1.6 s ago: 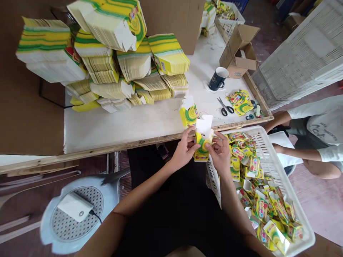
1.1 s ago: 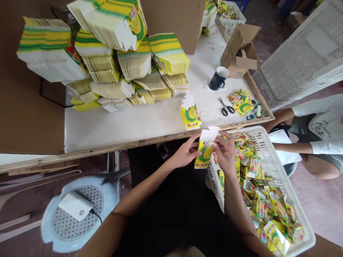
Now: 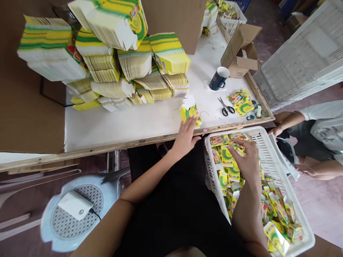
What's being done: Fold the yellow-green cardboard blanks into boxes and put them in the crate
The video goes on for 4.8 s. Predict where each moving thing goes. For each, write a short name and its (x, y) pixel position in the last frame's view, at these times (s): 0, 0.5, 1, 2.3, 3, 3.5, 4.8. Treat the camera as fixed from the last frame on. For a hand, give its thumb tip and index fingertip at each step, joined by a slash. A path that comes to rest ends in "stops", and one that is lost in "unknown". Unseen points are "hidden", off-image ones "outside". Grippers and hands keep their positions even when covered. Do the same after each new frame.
yellow-green cardboard box: (191, 114) (202, 123) (201, 138) (205, 153) (205, 151) (243, 147) (245, 160)
yellow-green cardboard box: hidden (189, 114) (189, 114) (189, 114) (189, 114) (193, 114) (205, 139)
left hand: (200, 137)/(200, 122) (199, 141)/(204, 135) (201, 142)/(209, 135) (207, 153)/(207, 136) (206, 151)/(207, 137) (196, 135)/(196, 118) (200, 140)/(205, 130)
right hand: (227, 145)/(229, 141) (206, 133)/(210, 130) (205, 142)/(206, 137) (215, 142)/(210, 137) (205, 146)/(208, 141) (232, 143)/(233, 140) (209, 143)/(211, 140)

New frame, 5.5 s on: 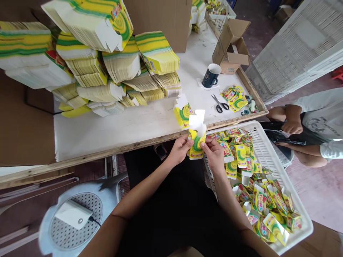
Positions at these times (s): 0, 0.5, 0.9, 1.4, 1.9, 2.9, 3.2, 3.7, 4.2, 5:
yellow-green cardboard box: (197, 139) (201, 144) (203, 150) (201, 149) (214, 154) (241, 164) stops
yellow-green cardboard box: (183, 113) (183, 113) (183, 113) (183, 113) (183, 113) (193, 132) (192, 135) (197, 138) (199, 153) (205, 153)
left hand: (196, 140)/(200, 137) (201, 147)/(199, 133) (203, 152)/(202, 133) (202, 150)/(205, 136) (204, 142)/(205, 125) (192, 138)/(197, 129) (191, 140)/(200, 136) (196, 143)/(192, 126) (202, 154)/(201, 136) (209, 154)/(208, 137)
right hand: (200, 142)/(201, 142) (206, 143)/(207, 135) (212, 141)/(210, 136) (203, 142)/(206, 135) (228, 140)/(232, 137) (199, 140)/(202, 136) (198, 142)/(199, 139) (200, 142)/(204, 132) (210, 141)/(208, 135) (213, 143)/(213, 139)

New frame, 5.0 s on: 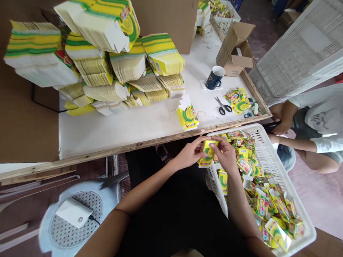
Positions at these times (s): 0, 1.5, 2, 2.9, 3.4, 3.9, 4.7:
yellow-green cardboard box: (188, 115) (197, 142) (200, 140) (203, 152) (205, 155) hidden hidden
yellow-green cardboard box: hidden (182, 115) (182, 115) (182, 115) (182, 115) (186, 115) (197, 141)
left hand: (210, 154)/(211, 137) (195, 147)/(204, 140) (199, 142)/(194, 132) (204, 151)/(205, 139) (208, 155)/(206, 140) (176, 120)/(174, 113) (194, 147)/(204, 140)
right hand: (215, 143)/(215, 139) (204, 144)/(203, 142) (203, 144)/(205, 145) (211, 147)/(207, 142) (210, 143)/(207, 139) (252, 141)/(252, 137) (203, 145)/(203, 143)

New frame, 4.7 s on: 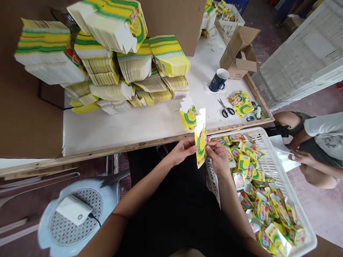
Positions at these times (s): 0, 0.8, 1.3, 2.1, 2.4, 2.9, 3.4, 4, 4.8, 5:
yellow-green cardboard box: (200, 141) (203, 142) (205, 155) (204, 153) (205, 152) (249, 151) hidden hidden hidden hidden
yellow-green cardboard box: (188, 116) (188, 116) (188, 116) (188, 116) (188, 116) (188, 116) (194, 117) (203, 137) (201, 140) (201, 141)
left hand: (198, 147)/(207, 141) (201, 145)/(198, 131) (204, 154)/(204, 138) (204, 151)/(206, 138) (206, 151)/(207, 139) (202, 137)/(203, 120) (192, 132)/(198, 124) (196, 137)/(196, 120) (200, 140)/(204, 137) (200, 138)/(201, 138)
right hand: (206, 146)/(206, 144) (206, 145)/(209, 135) (213, 143)/(211, 139) (204, 149)/(209, 140) (207, 148)/(210, 141) (238, 147)/(243, 143) (214, 141)/(209, 141) (207, 143)/(212, 139) (205, 144)/(204, 142) (201, 144)/(203, 144)

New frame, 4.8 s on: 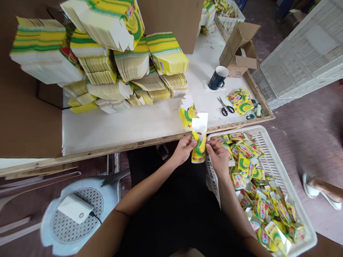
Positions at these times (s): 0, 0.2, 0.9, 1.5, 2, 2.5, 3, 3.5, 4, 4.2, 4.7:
yellow-green cardboard box: (199, 141) (200, 142) (204, 153) (204, 152) (205, 153) hidden hidden hidden hidden hidden hidden
yellow-green cardboard box: (188, 115) (188, 115) (188, 115) (188, 115) (188, 115) (190, 114) (206, 131) (202, 136) (201, 132) (202, 134) (202, 136)
left hand: (199, 141)/(204, 137) (199, 139)/(200, 139) (204, 154)/(202, 142) (204, 150)/(207, 138) (208, 151)/(206, 137) (192, 130)/(197, 124) (200, 138)/(200, 124) (200, 138)/(208, 134) (200, 135)/(204, 128) (201, 135)/(204, 131) (202, 135)/(201, 134)
right hand: (205, 145)/(204, 142) (201, 145)/(203, 145) (212, 145)/(210, 142) (210, 146)/(208, 140) (210, 143)/(210, 137) (219, 142)/(219, 140) (212, 140)/(216, 136) (206, 141)/(207, 138) (203, 141)/(204, 136) (202, 142)/(204, 138) (203, 141)/(205, 141)

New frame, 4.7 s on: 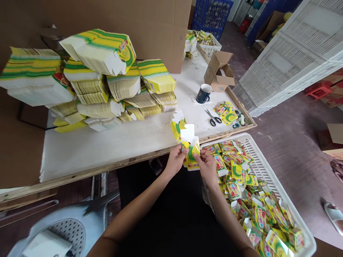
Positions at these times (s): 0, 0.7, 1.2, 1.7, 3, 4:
yellow-green cardboard box: (191, 150) (192, 149) (193, 149) (197, 161) (203, 162) hidden
yellow-green cardboard box: (178, 127) (178, 127) (178, 127) (178, 127) (178, 127) (195, 139)
left hand: (192, 149)/(191, 148) (195, 153)/(191, 145) (193, 152)/(185, 140) (197, 163)/(194, 151) (203, 162)/(204, 148) (196, 169)/(202, 160)
right hand: (193, 154)/(195, 154) (194, 153)/(198, 154) (198, 153)/(199, 150) (203, 151)/(200, 153) (208, 151)/(205, 147) (204, 150)/(205, 148)

